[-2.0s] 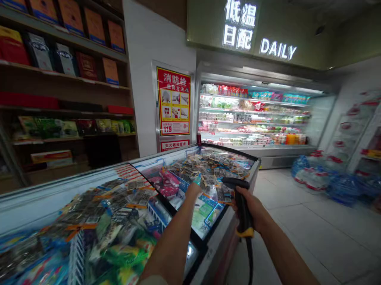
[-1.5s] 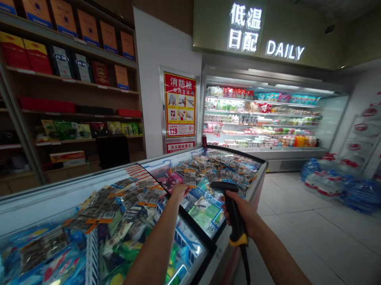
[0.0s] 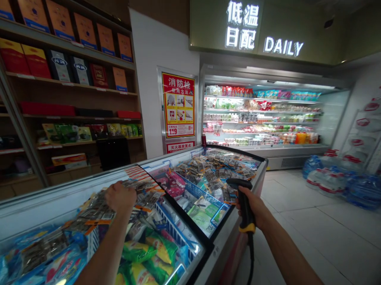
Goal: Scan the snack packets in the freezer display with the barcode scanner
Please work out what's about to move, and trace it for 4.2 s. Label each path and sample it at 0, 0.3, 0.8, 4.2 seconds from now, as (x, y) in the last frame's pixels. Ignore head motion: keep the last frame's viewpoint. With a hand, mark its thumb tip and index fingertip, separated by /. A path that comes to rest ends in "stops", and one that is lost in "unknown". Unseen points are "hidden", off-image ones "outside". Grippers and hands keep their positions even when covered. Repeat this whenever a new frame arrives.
black and yellow barcode scanner: (245, 204) (250, 205) (234, 209) (233, 205)
clear snack packet with orange edge: hidden (200, 174) (194, 179) (154, 183)
left hand: (132, 187)/(124, 181) (201, 179)/(199, 175) (195, 181)/(194, 179) (147, 183)/(150, 173)
right hand: (238, 188)/(236, 194) (243, 188)/(241, 194) (228, 190)/(225, 197) (226, 188)/(225, 195)

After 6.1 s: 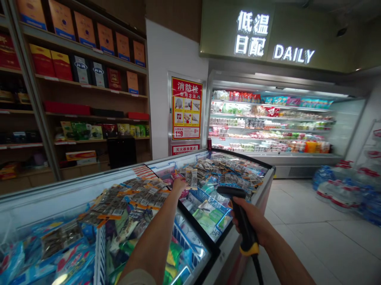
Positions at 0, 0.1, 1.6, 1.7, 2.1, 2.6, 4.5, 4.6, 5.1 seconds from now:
black and yellow barcode scanner: (242, 219) (241, 218) (243, 217) (245, 215) (250, 212) (267, 214) (236, 212) (239, 210) (264, 210)
clear snack packet with barcode label: (191, 178) (191, 178) hidden hidden (142, 185) hidden hidden hidden hidden
clear packet of brown snacks: hidden hidden hidden hidden hidden (201, 181) hidden (145, 185) hidden
right hand: (233, 198)/(230, 205) (232, 197)/(230, 205) (236, 197)/(233, 205) (237, 197)/(234, 204) (243, 196)/(241, 202) (260, 197)/(258, 203) (228, 196)/(226, 202) (232, 195)/(231, 201) (256, 194)/(255, 200)

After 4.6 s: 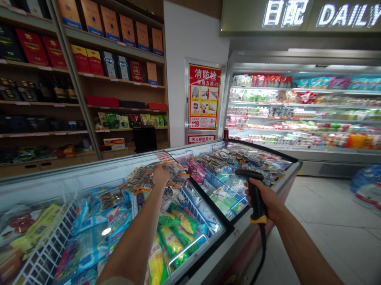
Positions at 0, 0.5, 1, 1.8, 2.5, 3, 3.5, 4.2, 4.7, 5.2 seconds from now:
black and yellow barcode scanner: (255, 195) (282, 198) (280, 198) (286, 198) (286, 203) (249, 199) (250, 201) (246, 200) (250, 191) (240, 190)
clear snack packet with blue edge: hidden hidden hidden hidden (234, 176) (209, 164) (207, 164) (208, 163) (187, 158) hidden
left hand: (168, 170)/(166, 166) (194, 172)/(195, 169) (210, 177)/(209, 173) (207, 168)/(205, 164) (234, 180)/(233, 175) (207, 172)/(204, 170) (207, 172)/(204, 171) (207, 172)/(204, 171) (187, 165)/(185, 165) unknown
right hand: (248, 180)/(247, 186) (275, 182)/(274, 187) (274, 183)/(271, 188) (281, 182)/(279, 187) (278, 186)/(275, 191) (243, 181)/(239, 187) (242, 183)/(240, 189) (241, 182)/(237, 188) (244, 176)/(242, 181) (236, 175)/(234, 180)

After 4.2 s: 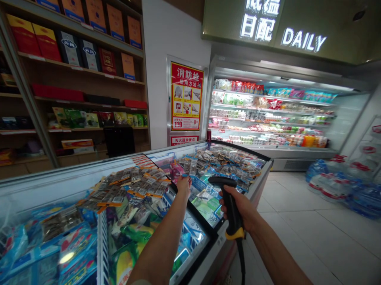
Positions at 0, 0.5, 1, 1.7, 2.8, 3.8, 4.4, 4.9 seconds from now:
black and yellow barcode scanner: (230, 206) (233, 195) (224, 195) (244, 193) (236, 198) (225, 203) (229, 198) (228, 196)
clear snack packet with blue edge: (190, 167) (168, 162) hidden hidden hidden hidden hidden hidden
clear snack packet with orange edge: hidden hidden hidden (209, 172) hidden (188, 167) (173, 166) (152, 177)
left hand: (190, 177)/(187, 176) (168, 171)/(165, 171) unknown
right hand: (224, 186)/(221, 194) (227, 180)/(225, 186) (219, 179)/(218, 185) (240, 179)/(238, 184) (230, 182)/(228, 188) (220, 183)/(217, 191) (224, 181)/(222, 188) (223, 181)/(221, 187)

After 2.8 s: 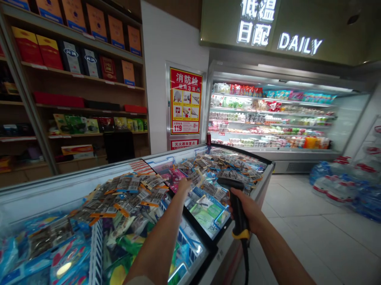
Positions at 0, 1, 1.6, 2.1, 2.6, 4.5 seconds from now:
black and yellow barcode scanner: (237, 207) (225, 213) (229, 207) (228, 205) (248, 206) (239, 211)
clear snack packet with orange edge: hidden (188, 173) (172, 172) (150, 184) hidden hidden
clear packet of brown snacks: hidden hidden hidden hidden (198, 178) (132, 172)
right hand: (230, 189)/(228, 196) (219, 191)/(217, 200) (224, 189)/(221, 196) (223, 188)/(221, 195) (242, 189)/(240, 194) (231, 194)/(230, 200)

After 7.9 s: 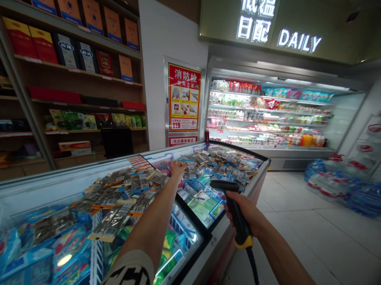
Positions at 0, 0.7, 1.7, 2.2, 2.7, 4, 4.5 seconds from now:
black and yellow barcode scanner: (236, 212) (232, 211) (239, 203) (241, 203) (235, 206) (240, 213) (239, 218)
clear snack packet with blue edge: hidden hidden (206, 189) (204, 182) (192, 169) stops
right hand: (226, 192)/(224, 200) (223, 190)/(221, 198) (232, 184)/(228, 189) (234, 184)/(231, 190) (227, 186)/(224, 193) (230, 190)/(228, 199) (228, 193)/(225, 202)

